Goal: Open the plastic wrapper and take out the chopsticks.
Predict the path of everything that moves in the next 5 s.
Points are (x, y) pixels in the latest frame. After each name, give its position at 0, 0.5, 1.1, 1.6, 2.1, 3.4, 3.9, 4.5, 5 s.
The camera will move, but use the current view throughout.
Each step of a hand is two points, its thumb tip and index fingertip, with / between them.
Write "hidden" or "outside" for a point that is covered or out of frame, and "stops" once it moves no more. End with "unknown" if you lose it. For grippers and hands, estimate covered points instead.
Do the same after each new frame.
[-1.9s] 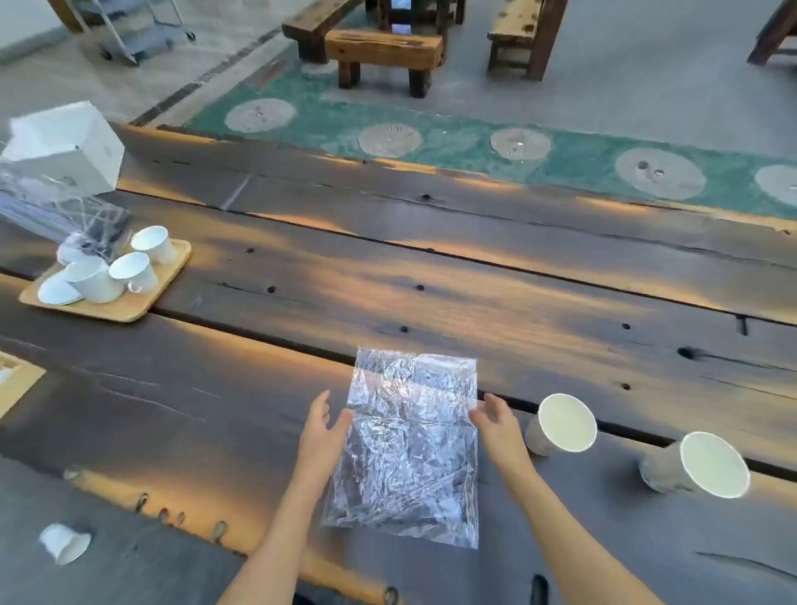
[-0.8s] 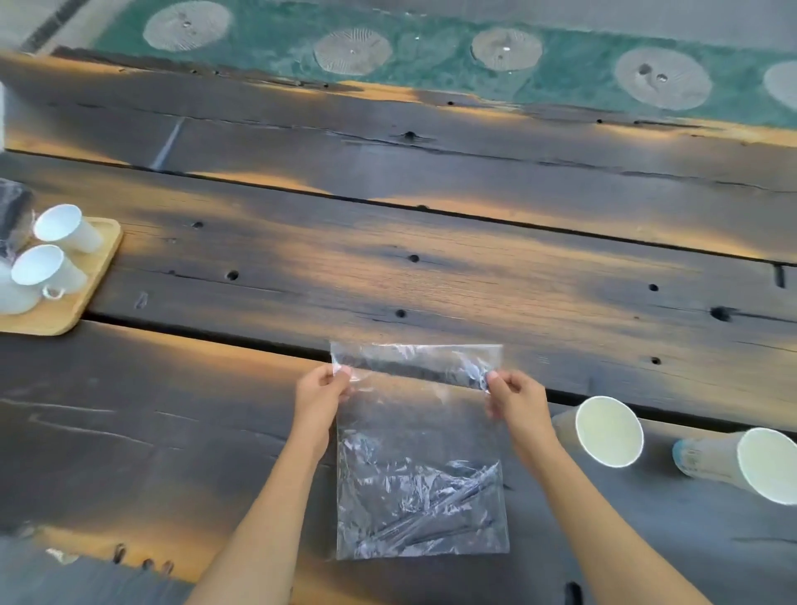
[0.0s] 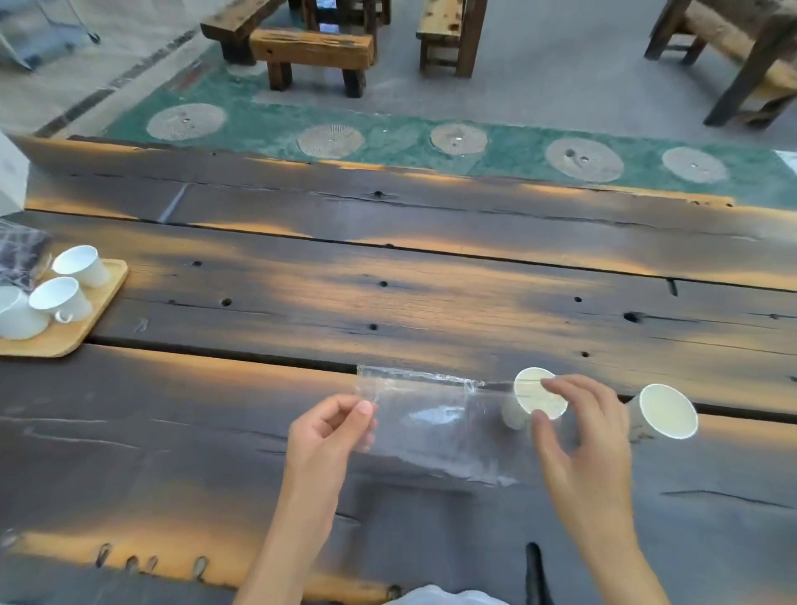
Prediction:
clear plastic wrapper bag: (442, 430) (460, 469) (475, 494) (454, 462) (464, 443) (480, 468) (452, 490) (433, 509) (438, 501)
left hand: (368, 406)/(376, 418) (421, 406)/(442, 408) (430, 447)/(438, 418) (397, 401)/(404, 404) (332, 365)/(344, 377) (455, 430)/(442, 407) (442, 389)/(437, 388) (489, 409)/(477, 391) (461, 354)/(462, 369)
right hand: (534, 410)/(539, 385) (414, 407)/(414, 392) (447, 404)/(449, 423) (561, 411)/(562, 380) (562, 395)/(552, 419) (551, 406)/(569, 444) (536, 414)/(560, 454) (512, 424)/(532, 464) (515, 422)/(541, 463)

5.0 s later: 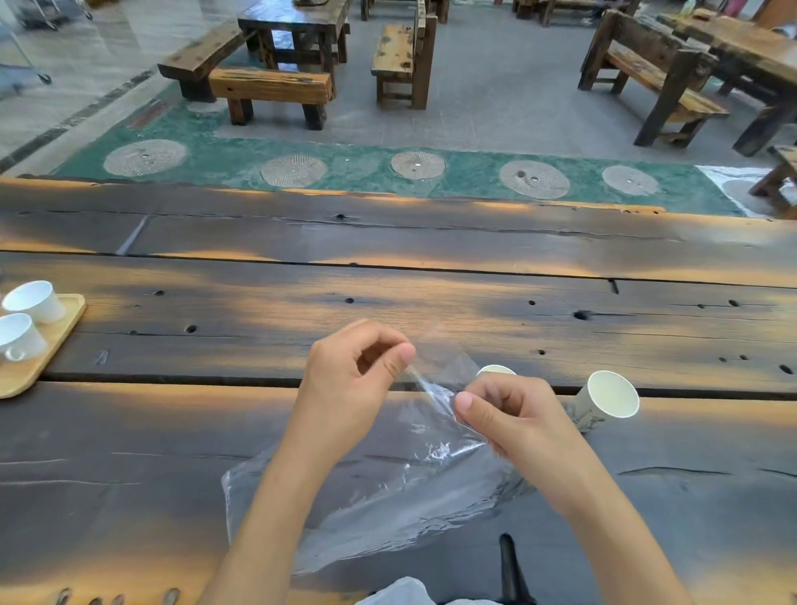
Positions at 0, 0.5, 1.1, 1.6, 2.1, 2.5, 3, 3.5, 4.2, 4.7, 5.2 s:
clear plastic wrapper bag: (392, 474) (412, 365) (412, 370) (393, 407) (440, 399) (479, 419) (444, 423) (458, 449) (440, 470) (449, 469) (463, 462)
bunch of bare black chopsticks: hidden hidden hidden hidden hidden (360, 431) (328, 418) (348, 426) (374, 426) (396, 423) (411, 416)
bunch of plastic-sleeved chopsticks: hidden hidden hidden hidden hidden (366, 431) (337, 418) (356, 427) (380, 426) (401, 424) (416, 417)
left hand: (407, 342)/(408, 355) (303, 337)/(268, 311) (350, 345)/(358, 359) (344, 347)/(352, 356) (353, 415)/(358, 420) (358, 420)/(366, 421) (328, 416)/(330, 412) (349, 411)/(352, 399) (360, 409)/(358, 410) (356, 412)/(350, 417) (380, 420)/(380, 416)
right hand: (456, 396)/(480, 431) (510, 342)/(493, 350) (499, 313)/(482, 305) (396, 384)/(396, 389) (430, 300)/(440, 324) (520, 319)/(527, 339) (509, 355)/(452, 368) (387, 434)/(379, 397) (356, 414)/(349, 417) (373, 410)/(367, 412) (388, 403)/(382, 404)

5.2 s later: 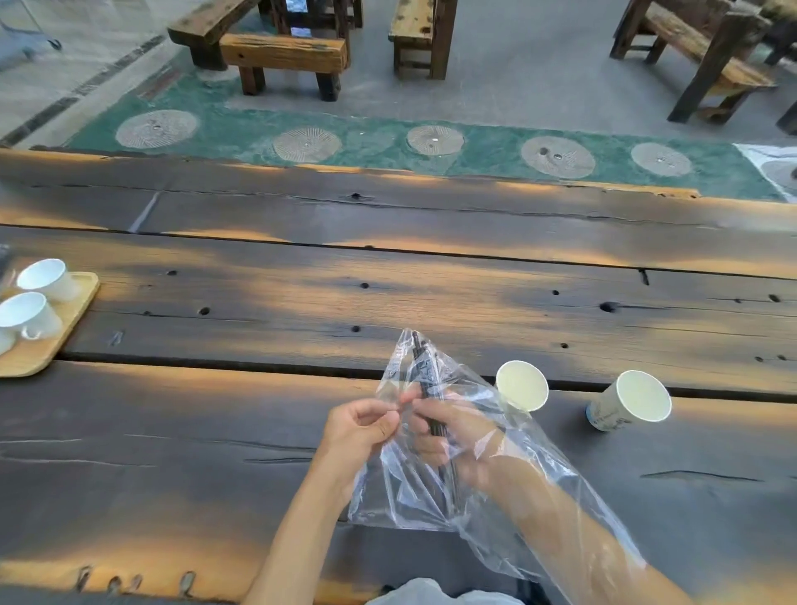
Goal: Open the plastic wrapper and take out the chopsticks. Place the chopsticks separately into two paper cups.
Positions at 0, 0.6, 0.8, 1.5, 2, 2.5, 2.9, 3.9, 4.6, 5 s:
clear plastic wrapper bag: (486, 468) (466, 450) (460, 443) (456, 442) (359, 388) (262, 416) (263, 417) (272, 429) stops
bunch of bare black chopsticks: (432, 418) (422, 406) (413, 401) (437, 386) (424, 400) (440, 444) (422, 439) (419, 441) (376, 446) (385, 448)
bunch of plastic-sleeved chopsticks: (437, 418) (426, 406) (419, 401) (441, 386) (433, 400) (446, 447) (434, 444) (442, 444) (444, 439) (455, 437)
left hand: (398, 418)/(399, 414) (397, 418)/(398, 422) (392, 418)/(388, 426) (389, 416)/(389, 409) (314, 407)/(316, 405) (293, 456)/(294, 459) (284, 461)/(311, 480) (420, 443)/(420, 458) (378, 440)/(387, 456) (395, 454)/(388, 460)
right hand: (408, 402)/(402, 404) (410, 391)/(401, 409) (396, 409)/(393, 397) (431, 389)/(426, 395) (437, 421)/(439, 428) (436, 451)/(434, 455) (440, 466)/(437, 466) (463, 457)/(452, 461) (441, 434)/(445, 441) (440, 440)/(444, 447)

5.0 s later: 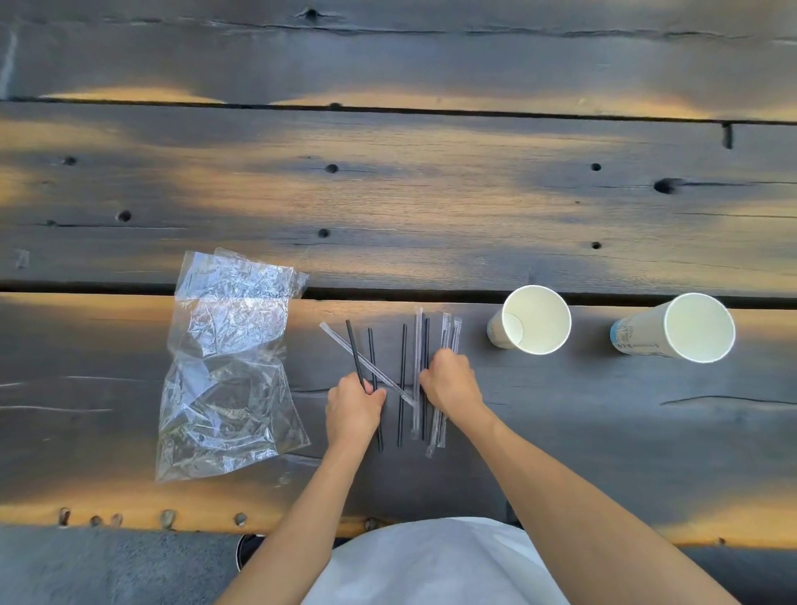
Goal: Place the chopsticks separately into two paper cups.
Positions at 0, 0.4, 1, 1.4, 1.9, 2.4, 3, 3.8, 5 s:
bunch of bare black chopsticks: (365, 383) (373, 415) (387, 398) (367, 380) (392, 370) (386, 394) (413, 389) (463, 379) (561, 320)
left hand: (377, 388)/(369, 396) (375, 420)/(374, 428) (392, 404)/(409, 392) (378, 383)/(383, 375) (400, 379)/(396, 383) (391, 402)/(398, 414) (423, 374)/(438, 383) (479, 400)/(457, 413) (392, 367)/(391, 365)
right hand: (430, 372)/(434, 382) (432, 383)/(437, 388) (402, 388)/(406, 398) (423, 381)/(421, 390) (425, 377)/(429, 379) (428, 401)/(434, 409) (422, 406)/(427, 417) (451, 365)/(454, 379) (632, 303)/(622, 300)

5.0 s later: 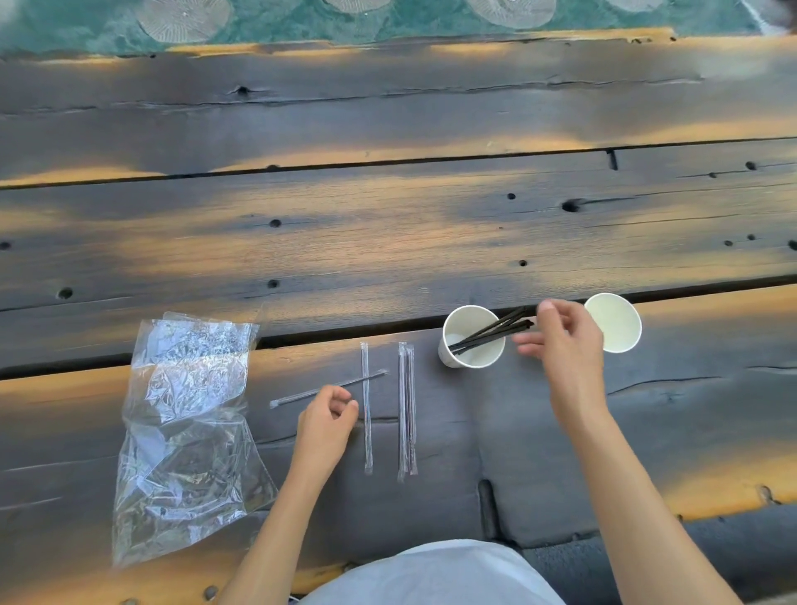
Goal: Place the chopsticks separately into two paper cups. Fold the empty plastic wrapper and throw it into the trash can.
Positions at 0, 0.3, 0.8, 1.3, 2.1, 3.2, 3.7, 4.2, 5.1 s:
bunch of plastic-sleeved chopsticks: (407, 410) (407, 410) (406, 408) (389, 409) (397, 431) (744, 343) (647, 325) (641, 318) (622, 319)
left hand: (352, 401)/(351, 400) (328, 392)/(322, 378) (360, 401)/(356, 398) (385, 404)/(382, 398) (396, 427)/(399, 428) (457, 420)/(425, 361) (457, 421)/(423, 360) (447, 414)/(424, 362) (142, 487)/(79, 488)
right hand: (545, 308)/(538, 307) (509, 393)/(501, 387) (411, 394)/(419, 402) (403, 403)/(396, 401) (399, 403)/(397, 412) (747, 331)/(738, 337) (635, 316)/(634, 324) (661, 306)/(690, 303) (284, 457)/(294, 446)

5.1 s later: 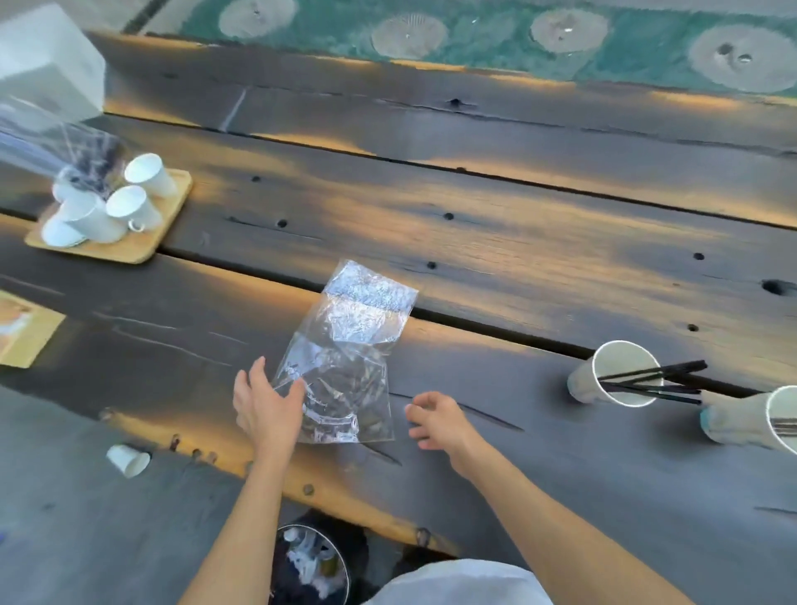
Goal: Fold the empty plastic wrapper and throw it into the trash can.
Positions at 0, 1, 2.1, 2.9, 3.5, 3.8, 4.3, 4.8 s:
clear plastic wrapper bag: (346, 359) (435, 379) (429, 410) (448, 408) (457, 369) (461, 370) (456, 366) (452, 372)
left hand: (298, 381)/(260, 362) (383, 413)/(386, 421) (437, 331)/(473, 316) (427, 287)/(425, 294) (440, 390)/(424, 358) (441, 387)/(424, 350) (426, 351)/(412, 323) (391, 305)/(387, 297)
right hand: (406, 408)/(413, 404) (522, 408)/(522, 420) (530, 424)/(531, 434) (565, 428)/(561, 441) (540, 443)/(539, 455) (562, 459)/(566, 473) (529, 341)/(525, 331) (518, 310)/(522, 308)

